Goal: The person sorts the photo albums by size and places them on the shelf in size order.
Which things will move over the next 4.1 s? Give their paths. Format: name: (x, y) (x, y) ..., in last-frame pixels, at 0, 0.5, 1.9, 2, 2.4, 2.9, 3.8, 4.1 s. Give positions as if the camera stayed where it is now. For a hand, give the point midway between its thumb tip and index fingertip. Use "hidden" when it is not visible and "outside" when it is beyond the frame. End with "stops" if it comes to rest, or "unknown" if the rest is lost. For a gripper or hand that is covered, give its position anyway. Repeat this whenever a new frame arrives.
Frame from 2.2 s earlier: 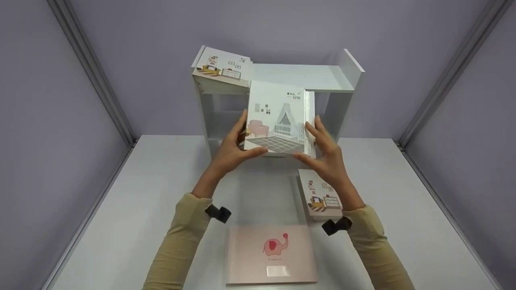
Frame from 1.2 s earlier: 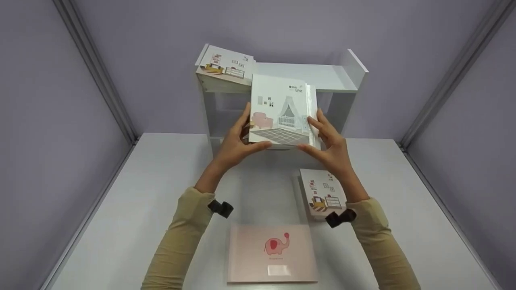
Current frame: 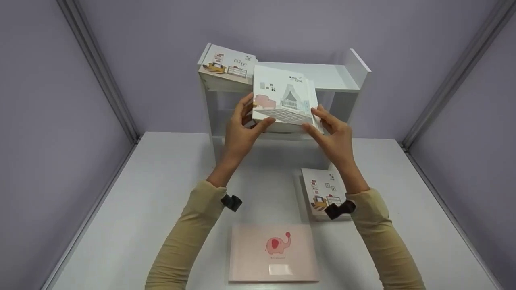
white photo album with pink armchair and canopy cover: (284, 97) (284, 94) (285, 90) (284, 90) (284, 86) (285, 84) (283, 82) (283, 80)
left hand: (264, 107) (263, 106) (265, 101) (265, 101) (264, 98) (266, 101) (263, 95) (264, 94)
right hand: (309, 117) (309, 114) (305, 111) (305, 110) (307, 108) (308, 105) (308, 100) (306, 99)

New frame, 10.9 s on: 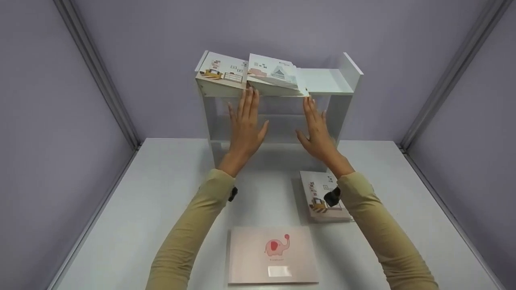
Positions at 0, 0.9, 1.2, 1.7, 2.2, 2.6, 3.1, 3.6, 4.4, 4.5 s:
left hand: (264, 106) (271, 121) unknown
right hand: (301, 115) (307, 123) (307, 128) (310, 133) (313, 137) (316, 141) (317, 146) (319, 151) (325, 159) (326, 160)

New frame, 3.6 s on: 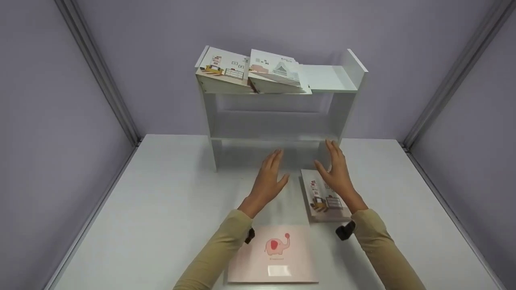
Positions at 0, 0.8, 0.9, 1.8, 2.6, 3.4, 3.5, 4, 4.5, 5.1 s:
left hand: (286, 161) (290, 170) (290, 171) (296, 182) (302, 192) (310, 201) (311, 202) (312, 204) (313, 204) (317, 203)
right hand: (321, 150) (327, 158) (328, 159) (331, 168) (336, 178) (339, 188) (339, 189) (339, 190) (341, 191) (346, 191)

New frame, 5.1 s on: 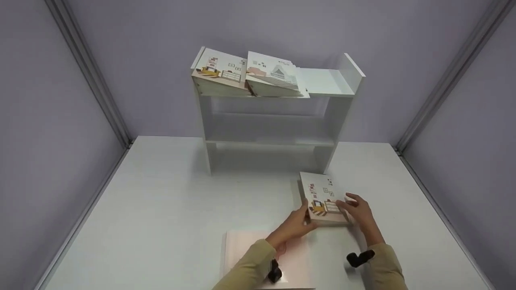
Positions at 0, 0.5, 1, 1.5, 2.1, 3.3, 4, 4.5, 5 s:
white photo album with yellow armchair and dresser cover: (324, 197) (325, 197) (321, 196) (321, 196) (321, 197) (322, 197) (324, 192) (326, 189) (327, 187)
left hand: (314, 207) (316, 207) (311, 204) (308, 203) (307, 201) (309, 202) (309, 200) stops
right hand: (342, 195) (345, 195) (342, 196) (338, 197) (337, 201) (337, 206) (339, 204) (341, 202) (343, 200)

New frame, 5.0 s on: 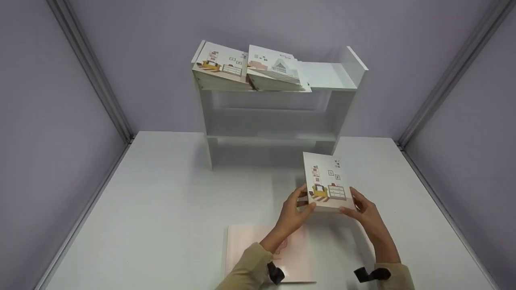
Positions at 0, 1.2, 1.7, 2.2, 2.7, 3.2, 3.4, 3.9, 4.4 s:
white photo album with yellow armchair and dresser cover: (328, 182) (334, 173) (335, 169) (337, 164) (338, 158) (338, 155) (339, 154) (341, 148) (341, 142)
left hand: (311, 191) (314, 185) (314, 184) (314, 180) (315, 176) (315, 173) (316, 172) (318, 168) (317, 165)
right hand: (344, 195) (352, 187) (353, 185) (355, 180) (358, 177) (359, 174) (360, 173) (363, 169) (363, 164)

